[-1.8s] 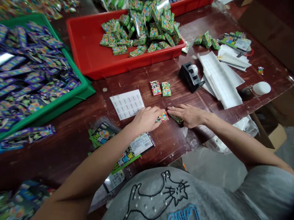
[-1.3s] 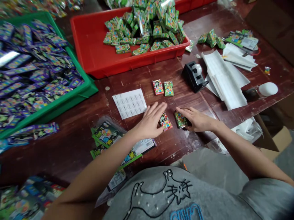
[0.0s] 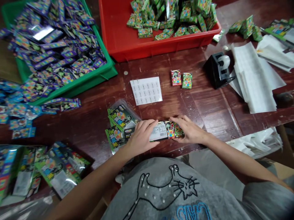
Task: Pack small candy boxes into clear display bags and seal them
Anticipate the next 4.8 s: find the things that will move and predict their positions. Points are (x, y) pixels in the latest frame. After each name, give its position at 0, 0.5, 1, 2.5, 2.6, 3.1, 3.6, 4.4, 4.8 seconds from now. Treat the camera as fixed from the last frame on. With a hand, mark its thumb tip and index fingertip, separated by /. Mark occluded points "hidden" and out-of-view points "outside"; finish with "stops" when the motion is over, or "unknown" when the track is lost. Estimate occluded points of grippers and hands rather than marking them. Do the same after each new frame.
green candy box: (178, 130) (184, 121) (174, 125) (176, 121) (176, 123) hidden hidden hidden hidden
clear display bag with green card: (146, 134) (151, 133) (151, 133) (156, 128) (155, 130) (159, 138) (155, 140) (152, 139) (150, 133)
left hand: (156, 140)/(159, 121) (161, 140)/(161, 121) (162, 139)/(161, 120) (165, 135)/(165, 116) (164, 133)/(165, 115) (156, 121)/(151, 111) (146, 124)/(148, 120) (145, 124)/(145, 124) (141, 115)/(142, 114)
right hand: (173, 138)/(168, 116) (178, 128)/(187, 115) (181, 132)/(173, 112) (179, 133)/(171, 115) (179, 134)/(170, 113) (164, 118)/(161, 113) (161, 123)/(163, 119) (153, 119)/(156, 123) (134, 82)/(131, 77)

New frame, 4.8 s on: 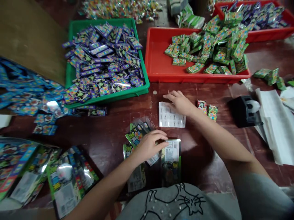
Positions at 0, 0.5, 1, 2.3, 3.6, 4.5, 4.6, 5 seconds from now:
clear display bag with green card: (171, 161) (168, 147) (169, 150) (169, 160) (167, 186) (167, 195) (166, 196) (131, 215)
left hand: (166, 140)/(167, 138) (160, 104)/(161, 97) (162, 128)/(164, 128) (150, 147)/(149, 128) (162, 160)/(160, 158) (162, 168)/(163, 166) (161, 169)/(163, 167) (123, 192)/(123, 175)
right hand: (166, 105)/(163, 99) (163, 104)/(164, 105) (175, 119)/(170, 107) (205, 154)/(218, 135) (171, 162)/(176, 135) (171, 176)/(172, 171) (168, 171)/(168, 165) (134, 182)/(131, 178)

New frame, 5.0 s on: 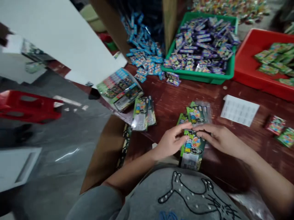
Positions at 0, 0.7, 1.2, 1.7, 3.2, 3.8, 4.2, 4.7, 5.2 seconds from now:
clear display bag with green card: (193, 149) (142, 109) stops
clear display bag with green card: (198, 115) (198, 115) (204, 121) (200, 121) (215, 140) (187, 123) (182, 119) (180, 122) (178, 118)
left hand: (187, 134)/(190, 124) (161, 121)/(143, 103) (194, 132)/(188, 112) (198, 113)/(190, 100) (207, 139)/(199, 130) (186, 119)/(186, 118) (183, 115)/(182, 112) (186, 114)/(182, 112) (180, 121)/(179, 122)
right hand: (198, 133)/(192, 130) (177, 103)/(174, 100) (193, 123)/(193, 107) (191, 114)/(196, 103) (209, 131)/(212, 130) (201, 114)/(198, 115) (190, 107)/(191, 109) (189, 109)/(186, 111) (183, 127)/(184, 127)

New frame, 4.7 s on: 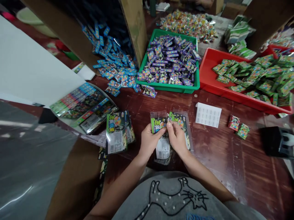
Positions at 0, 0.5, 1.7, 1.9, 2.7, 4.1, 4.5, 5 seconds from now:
clear display bag with green card: (161, 136) (159, 131) (149, 110) (149, 110) (149, 110) (149, 110) (150, 110) (177, 138)
red candy box: (234, 123) (234, 123) (234, 123) (234, 123) (234, 123) (232, 149) (228, 150) (223, 151)
green candy box: (243, 131) (243, 131) (243, 131) (243, 131) (243, 131) hidden (238, 150) (238, 153)
purple candy box: hidden hidden (166, 111) (196, 131) (223, 150) (222, 145) (216, 145) (213, 149)
left hand: (165, 128)/(162, 125) (161, 136)/(160, 135) (167, 122)/(165, 117) (185, 143)/(183, 126) (213, 150)/(206, 133) (203, 157)/(221, 124) (157, 116)/(167, 106) (186, 150)/(193, 134)
right hand: (167, 123)/(165, 124) (164, 142)/(165, 140) (161, 126)/(167, 98) (190, 140)/(193, 121) (226, 157)/(230, 142) (222, 160)/(232, 135) (206, 152)/(206, 136) (206, 156)/(207, 141)

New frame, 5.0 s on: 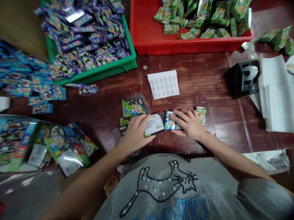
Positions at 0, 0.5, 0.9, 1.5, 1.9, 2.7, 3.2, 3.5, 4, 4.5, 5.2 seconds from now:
clear display bag with green card: (143, 126) (150, 128) (153, 128) (155, 127) (156, 126) (157, 127) (157, 135) (157, 135) (158, 136) (161, 131) (161, 131)
red candy box: (187, 119) (190, 128) (186, 128) (184, 126) (180, 125) hidden hidden hidden hidden hidden hidden
green candy box: (201, 115) (199, 114) (192, 113) (193, 119) (190, 120) (180, 126) (184, 114) (189, 108) (189, 109) (189, 100) (165, 114)
purple candy box: (178, 121) (180, 128) (178, 128) (176, 127) hidden hidden hidden hidden hidden hidden hidden
blue candy box: (170, 120) (173, 128) hidden hidden hidden hidden hidden hidden hidden hidden hidden
left hand: (152, 134)/(152, 115) (159, 138)/(163, 119) (161, 138)/(166, 119) (165, 137)/(168, 118) (166, 136)/(168, 117) (170, 135)/(168, 116) (168, 130)/(172, 113) (164, 125)/(168, 118) (161, 127)/(161, 121) (162, 125)/(161, 114) (160, 124)/(151, 112)
right hand: (173, 131)/(170, 116) (183, 142)/(180, 116) (181, 137)/(176, 119) (186, 138)/(184, 114) (181, 136)/(178, 114) (184, 134)/(178, 118) (190, 124)/(186, 105) (196, 117)/(187, 100) (188, 120)/(179, 107) (187, 104)/(189, 99) (172, 120)/(173, 108)

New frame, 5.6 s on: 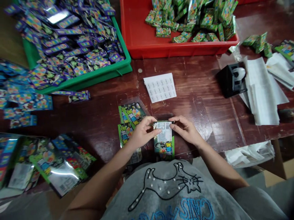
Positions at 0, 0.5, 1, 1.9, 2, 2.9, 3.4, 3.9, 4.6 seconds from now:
clear display bag with green card: (164, 141) (162, 140) (165, 143) (160, 131) stops
left hand: (161, 130)/(156, 123) (156, 119)/(156, 119) (161, 125)/(156, 122) (153, 82)/(153, 85) (153, 81)/(153, 84) (149, 79)/(149, 82) (147, 80)/(148, 83) (150, 82)/(149, 86) (153, 78)/(151, 85)
right hand: (171, 126)/(169, 121) (169, 121)/(166, 116) (172, 128)/(170, 124) (165, 83)/(169, 85) (166, 81)/(169, 84) (167, 83)/(167, 81) (167, 78)/(171, 85) (167, 83)/(168, 86) (171, 89)/(165, 77)

